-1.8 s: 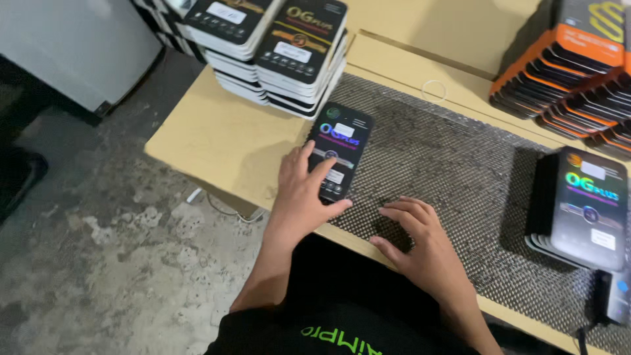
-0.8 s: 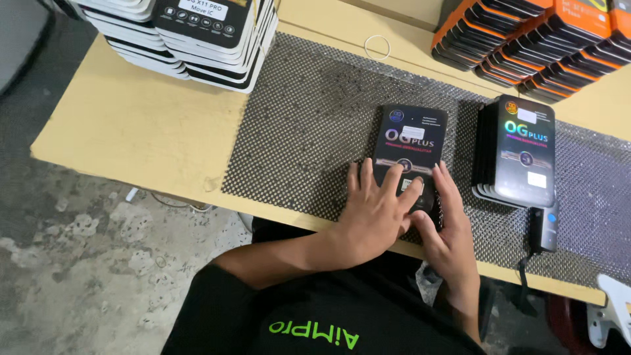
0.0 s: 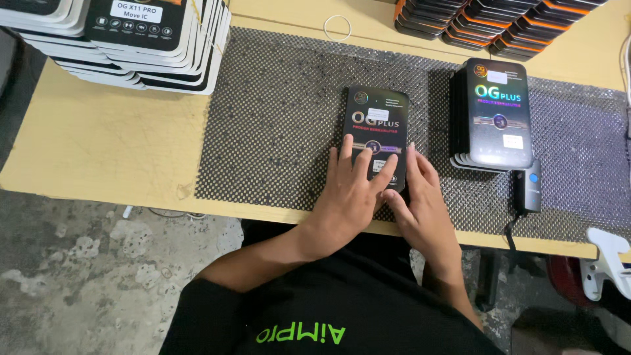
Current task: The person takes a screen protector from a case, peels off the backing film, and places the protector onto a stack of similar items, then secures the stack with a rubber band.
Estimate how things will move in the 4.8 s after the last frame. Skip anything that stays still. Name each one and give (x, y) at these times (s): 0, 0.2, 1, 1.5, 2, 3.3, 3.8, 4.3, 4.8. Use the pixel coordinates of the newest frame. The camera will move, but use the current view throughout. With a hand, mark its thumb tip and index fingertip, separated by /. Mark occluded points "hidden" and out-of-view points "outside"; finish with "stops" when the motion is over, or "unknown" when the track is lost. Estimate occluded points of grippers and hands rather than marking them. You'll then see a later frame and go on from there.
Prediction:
black OG Plus case with white interior: (376, 136) (373, 129) (341, 140) stops
blue adhesive sheet: hidden hidden (372, 136) (372, 134) (313, 136) stops
left hand: (386, 193)/(394, 156) (385, 180)/(386, 137) (305, 160)/(284, 168) (311, 163)/(303, 159) (301, 167)/(307, 151) (336, 148)/(331, 109) (330, 144)/(329, 114) (337, 139)/(332, 112) (341, 136)/(331, 112)
right hand: (385, 193)/(410, 146) (387, 194)/(400, 149) (390, 177)/(403, 147) (387, 171)/(392, 150) (305, 201)/(299, 159) (399, 171)/(401, 138) (402, 129)/(405, 104) (402, 123)/(403, 103) (405, 119)/(405, 104)

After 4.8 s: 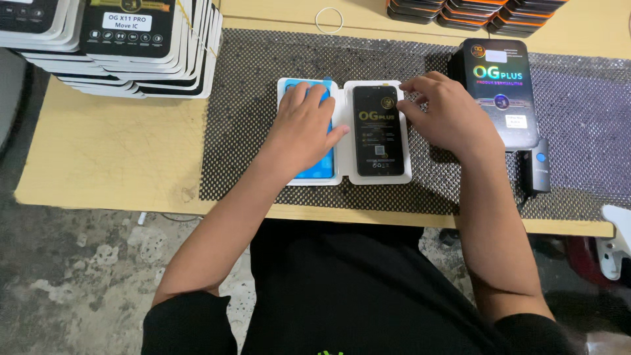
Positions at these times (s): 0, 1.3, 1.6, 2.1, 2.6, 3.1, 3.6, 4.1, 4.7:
black glass screen panel: (379, 130) (379, 130) (379, 130) (382, 131) (381, 129) (382, 130) (385, 121) (427, 112) (390, 140)
clear OG Plus printed backing film: (379, 130) (379, 130) (379, 130) (382, 131) (381, 129) (382, 130) (384, 121) (425, 112) (390, 140)
left hand: (339, 129)/(328, 105) (360, 183)/(373, 168) (363, 182)/(374, 165) (363, 182)/(370, 147) (368, 184)/(368, 143) (369, 184)/(364, 136) (370, 184)/(361, 132) (382, 190)/(368, 131) (376, 201)/(385, 193)
right hand: (402, 106)/(402, 91) (373, 68)/(386, 93) (366, 69)/(376, 86) (369, 60)/(394, 87) (371, 63)/(388, 87) (387, 88)/(378, 85) (391, 76)/(388, 62) (454, 52)/(459, 52) (442, 86)/(432, 71)

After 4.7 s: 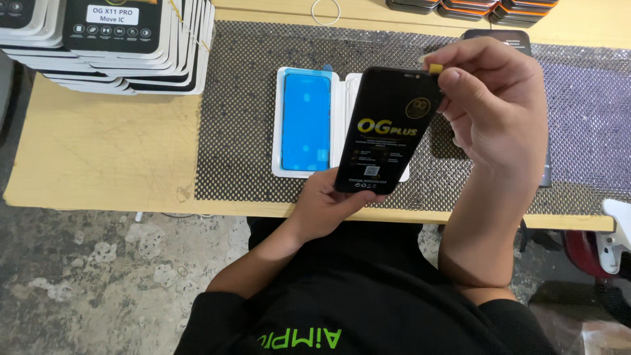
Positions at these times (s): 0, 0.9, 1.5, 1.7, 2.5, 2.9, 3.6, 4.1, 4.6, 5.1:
black glass screen panel: (387, 131) (395, 129) (391, 124) (388, 124) (373, 115) (401, 137) (408, 142) (394, 143) (398, 161) (400, 165)
clear OG Plus printed backing film: (387, 131) (392, 134) (384, 160) (379, 170) (371, 210) (411, 203) (408, 209) (396, 219) (416, 233) (417, 239)
left hand: (373, 195)/(382, 186) (374, 200)/(378, 180) (372, 200)/(368, 182) (370, 198)/(364, 179) (365, 193)/(356, 177) (357, 194)/(364, 178) (346, 186)/(354, 154) (333, 186)/(331, 139) (343, 213)/(336, 164) (339, 220)/(334, 169)
right hand: (442, 73)/(432, 57) (415, 135)/(418, 144) (398, 191)/(405, 196) (394, 204)/(400, 207) (404, 260)/(403, 253) (487, 210)/(479, 209) (491, 207)/(486, 208) (467, 210)/(464, 211) (469, 223)/(467, 217) (465, 226)/(470, 218)

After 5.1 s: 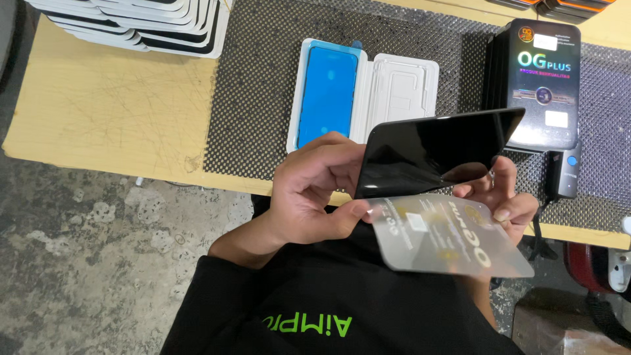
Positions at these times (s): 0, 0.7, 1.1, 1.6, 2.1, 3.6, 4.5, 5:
black glass screen panel: (437, 154) (442, 150) (439, 147) (417, 139) (408, 138) (395, 166) (409, 156) (408, 158)
clear OG Plus printed backing film: (446, 235) (414, 231) (402, 224) (420, 172) (414, 157) (395, 167) (409, 153) (410, 146)
left hand: (368, 206)/(369, 150) (351, 177)/(353, 134) (344, 159)/(345, 123) (343, 152)/(343, 125) (347, 149)/(342, 138) (338, 134)/(352, 124) (343, 138)/(355, 124) (343, 138)/(357, 125)
right hand: (490, 226)/(496, 218) (513, 236)/(509, 237) (501, 242)/(494, 245) (486, 181)/(489, 180) (482, 168)/(484, 168) (462, 185)/(466, 192) (482, 157)/(485, 156) (491, 148)/(498, 149)

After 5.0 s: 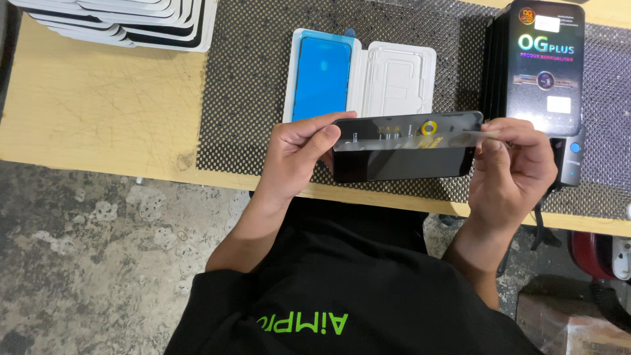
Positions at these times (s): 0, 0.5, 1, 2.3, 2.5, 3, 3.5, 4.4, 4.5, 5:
black glass screen panel: (405, 148) (421, 137) (435, 131) (421, 130) (420, 127) (417, 107) (425, 74) (443, 71) (438, 71) (453, 107)
clear OG Plus printed backing film: (407, 135) (427, 122) (437, 119) (435, 136) (426, 131) (418, 107) (425, 74) (445, 72) (440, 72) (453, 107)
left hand: (337, 129)/(351, 115) (345, 111)/(366, 92) (341, 99)/(362, 78) (346, 101)/(368, 87) (344, 100)/(364, 85) (343, 100)/(358, 78) (354, 117)/(351, 58) (378, 149)/(363, 88) (376, 149)/(356, 88) (390, 168)/(401, 144)
right hand: (491, 135)/(499, 136) (522, 130)/(527, 134) (551, 141)/(556, 145) (546, 162)/(543, 169) (521, 152)/(522, 163) (526, 134)/(530, 147) (485, 153)/(479, 162) (393, 178)/(402, 111) (447, 153)/(449, 117) (546, 68)/(552, 48)

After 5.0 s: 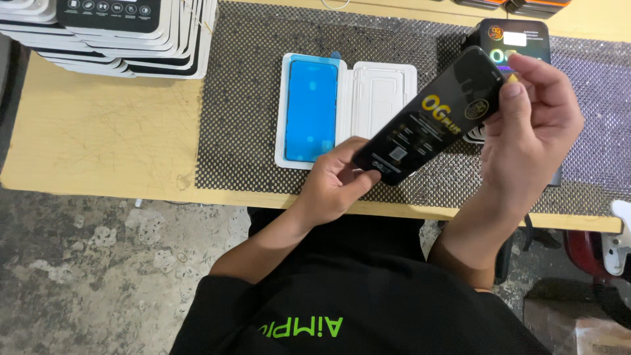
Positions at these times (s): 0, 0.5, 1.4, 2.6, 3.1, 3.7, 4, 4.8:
black glass screen panel: (432, 117) (422, 113) (417, 127) (416, 123) (415, 119) (418, 114) (382, 95) (378, 93)
clear OG Plus printed backing film: (432, 117) (416, 125) (435, 134) (445, 139) (439, 126) (420, 115) (382, 95) (378, 93)
left hand: (378, 176)/(387, 154) (379, 175)/(389, 155) (374, 173)/(384, 151) (384, 185)/(384, 154) (384, 180)/(382, 143) (383, 182)/(377, 142) (378, 173)/(355, 132) (374, 162)/(353, 129)
right hand: (512, 78)/(515, 61) (425, 142)/(439, 148) (514, 108)/(520, 111) (533, 116)/(545, 113) (388, 207)/(377, 165) (483, 121)/(492, 75) (403, 154)/(410, 112) (408, 142)/(388, 134)

